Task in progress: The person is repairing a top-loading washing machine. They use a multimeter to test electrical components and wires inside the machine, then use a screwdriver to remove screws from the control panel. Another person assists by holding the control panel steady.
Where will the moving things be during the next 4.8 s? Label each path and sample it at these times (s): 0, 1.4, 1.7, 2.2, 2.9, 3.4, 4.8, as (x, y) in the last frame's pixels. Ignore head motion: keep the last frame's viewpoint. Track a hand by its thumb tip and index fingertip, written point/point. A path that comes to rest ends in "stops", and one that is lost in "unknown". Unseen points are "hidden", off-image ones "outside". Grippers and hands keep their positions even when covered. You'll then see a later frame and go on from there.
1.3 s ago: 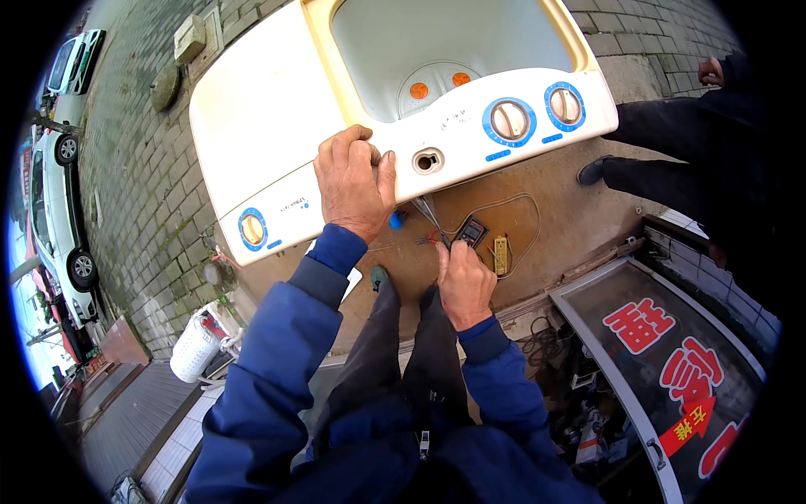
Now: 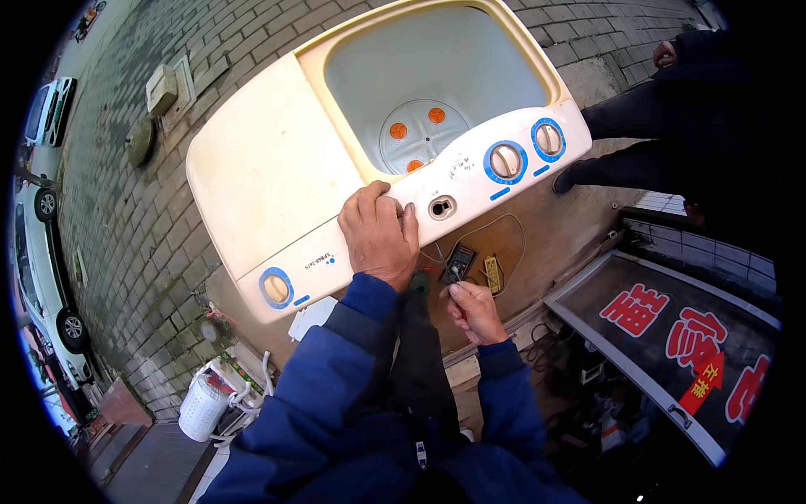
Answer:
red-handled screwdriver: (447, 291) (454, 284) (454, 281) (453, 275) (457, 276) (454, 279) (356, 328)
left hand: (409, 210)/(396, 209) (430, 242)/(432, 232) (426, 244)/(430, 233) (421, 242)/(428, 233) (419, 242)/(430, 233) (422, 240)/(432, 231) (329, 302)/(335, 291)
right hand: (450, 288)/(453, 288) (475, 289)/(463, 283) (483, 296)/(464, 293) (474, 294)/(466, 289) (473, 298)/(473, 288) (470, 300)/(467, 288) (361, 340)/(356, 340)

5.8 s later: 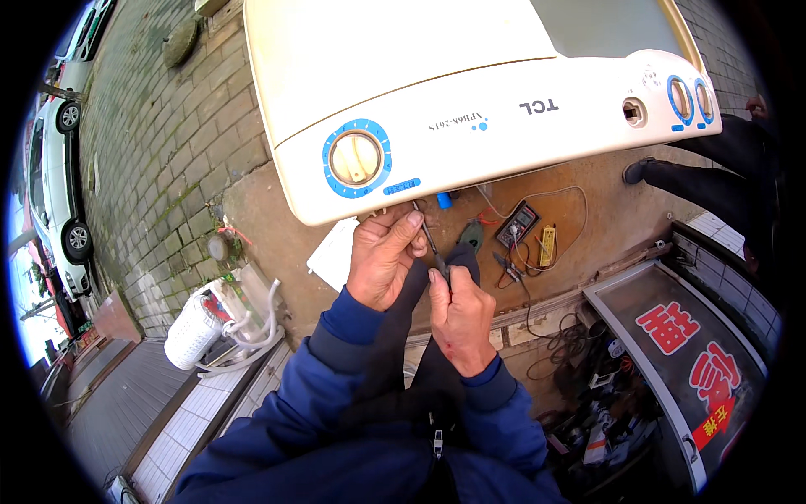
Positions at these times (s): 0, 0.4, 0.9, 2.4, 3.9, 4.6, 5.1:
red-handled screwdriver: (438, 261) (432, 276) (434, 267) (446, 264) (447, 259) (430, 288) (457, 328)
left hand: (412, 216)/(419, 205) (410, 219)/(411, 206) (407, 217)/(407, 206) (404, 224)/(417, 199) (397, 207)/(408, 198) (390, 202)/(396, 203) (455, 243)/(449, 259)
right hand: (429, 276)/(443, 277) (436, 278)/(449, 271) (432, 282)/(444, 274) (469, 288)/(460, 277) (471, 288)/(464, 273) (429, 307)/(441, 295) (451, 333)/(454, 332)

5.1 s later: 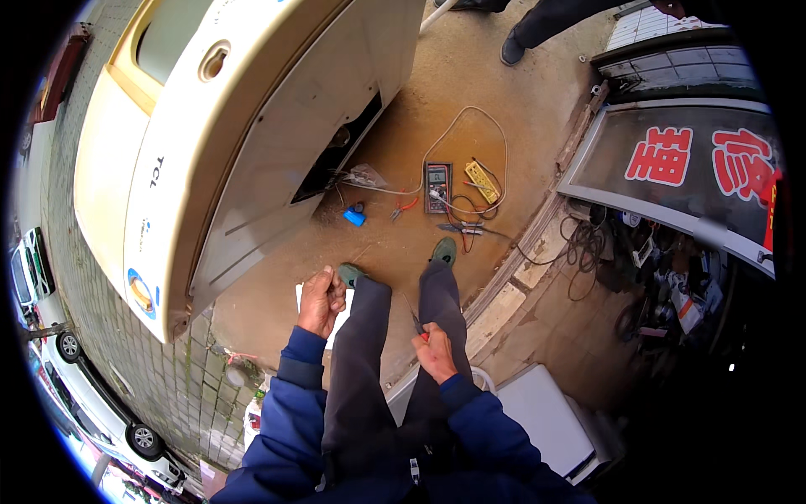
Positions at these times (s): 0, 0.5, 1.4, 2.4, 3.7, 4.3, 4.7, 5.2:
red-handled screwdriver: (419, 328) (425, 302) (448, 273) (393, 203) (418, 195) (413, 191) (417, 191) (395, 187)
digital multimeter: (437, 188) (437, 188) (437, 188) (437, 188) (433, 207) (431, 203) (438, 203) (440, 206)
left hand: (327, 266)/(333, 282) (445, 187)/(447, 186) (441, 270)/(441, 272) (397, 210)/(395, 210) (428, 205)/(413, 200) (420, 200)/(407, 196) (422, 198)/(418, 195) (396, 197)/(391, 197)
right hand: (413, 337)/(421, 333) (427, 309)/(428, 313) (449, 281)/(447, 284) (454, 194)/(460, 191) (438, 202)/(431, 203) (432, 200)/(429, 203) (439, 200)/(446, 199) (474, 207)/(478, 208)

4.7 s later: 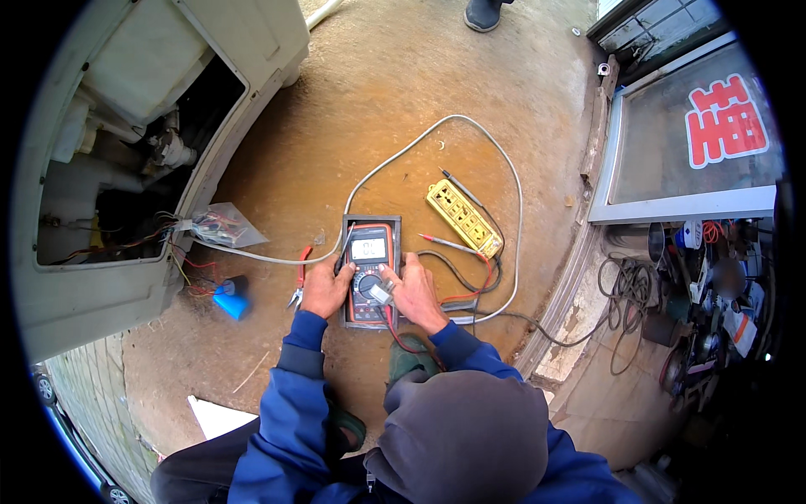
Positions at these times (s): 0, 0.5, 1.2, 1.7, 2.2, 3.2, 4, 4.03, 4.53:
red-handled screwdriver: (343, 253) (273, 244) (197, 333) (211, 328) (213, 331) (262, 210) (392, 159) (403, 170) (397, 201)
digital multimeter: (370, 272) (356, 280) stops
grey power cord with plug: (379, 294) (379, 294) (359, 290) (562, 145) hidden (277, 196) (392, 206) (399, 212) (367, 216)
yellow power strip: (463, 218) (463, 218) (463, 218) (463, 218) (463, 218) (463, 218) (459, 220) (453, 217) (435, 210)
red test probe: (450, 244) (450, 244) (450, 244) (450, 244) (450, 244) (468, 154) hidden hidden hidden
black test probe: (462, 189) (462, 189) (462, 189) (462, 189) (462, 189) (478, 153) hidden hidden hidden
left hand: (350, 266)/(345, 260) (274, 266)/(270, 266) (208, 351)/(208, 339) (221, 349)/(223, 336) (225, 352)/(225, 341) (286, 212)/(287, 218) (364, 183)/(361, 138) (390, 194)/(389, 151) (391, 219)/(394, 208)
right hand: (382, 267)/(399, 263) (455, 272)/(462, 273) (377, 284)/(380, 273) (567, 141)/(588, 133) unknown

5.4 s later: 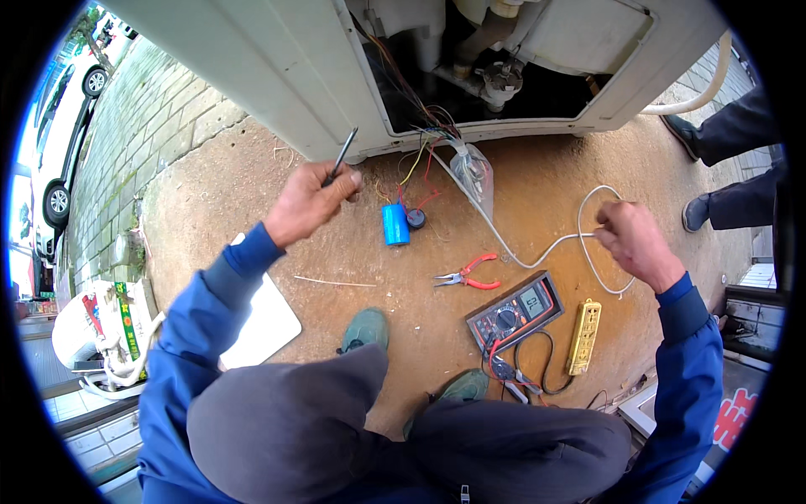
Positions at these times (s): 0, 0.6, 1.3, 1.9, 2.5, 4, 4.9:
red-handled screwdriver: (336, 166) (374, 192) (383, 194) (386, 210) stops
grey power cord with plug: (604, 234) (637, 253) stops
left hand: (357, 179)/(351, 196) (401, 200)/(392, 187) (404, 199)/(398, 197) (410, 205)/(416, 211) (408, 207)/(410, 207) (409, 212)/(409, 215) (409, 207)/(409, 207)
right hand: (607, 233)/(609, 229) (454, 206)/(454, 202) (444, 201)/(451, 193) (449, 199)/(439, 200) (443, 210)/(429, 205) (434, 219)/(427, 222) (434, 215)/(430, 219)

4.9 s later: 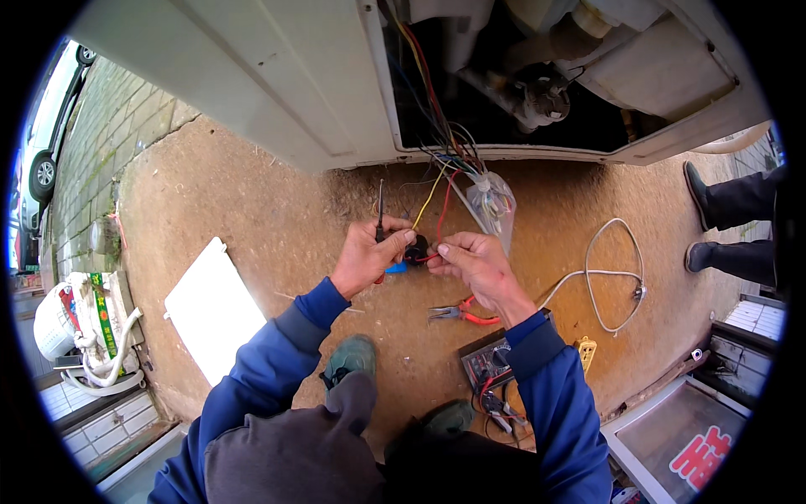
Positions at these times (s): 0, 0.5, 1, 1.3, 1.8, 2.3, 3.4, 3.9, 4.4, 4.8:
red-handled screwdriver: (380, 232) (378, 229) (348, 293) (372, 377) (352, 350) (350, 347) (351, 350) stops
grey power cord with plug: (639, 292) (639, 292) (639, 292) (639, 292) (639, 292) (639, 292) (601, 362) (594, 357) (593, 353) (591, 350)
yellow power strip: (586, 354) (586, 354) (586, 354) (586, 354) (582, 376) (576, 374) stops
left hand: (410, 233)/(410, 231) (410, 231)/(409, 229) (371, 296)/(371, 315) (383, 384)/(365, 391) (364, 357)/(348, 372) stops
right hand: (439, 245)/(433, 248) (434, 249)/(432, 253) (570, 268)/(572, 265) (622, 349)/(619, 351) (567, 395)/(567, 397) (551, 406)/(552, 409) (596, 361)/(599, 351) (588, 361)/(596, 348) (585, 360)/(593, 349) (587, 359)/(588, 356)

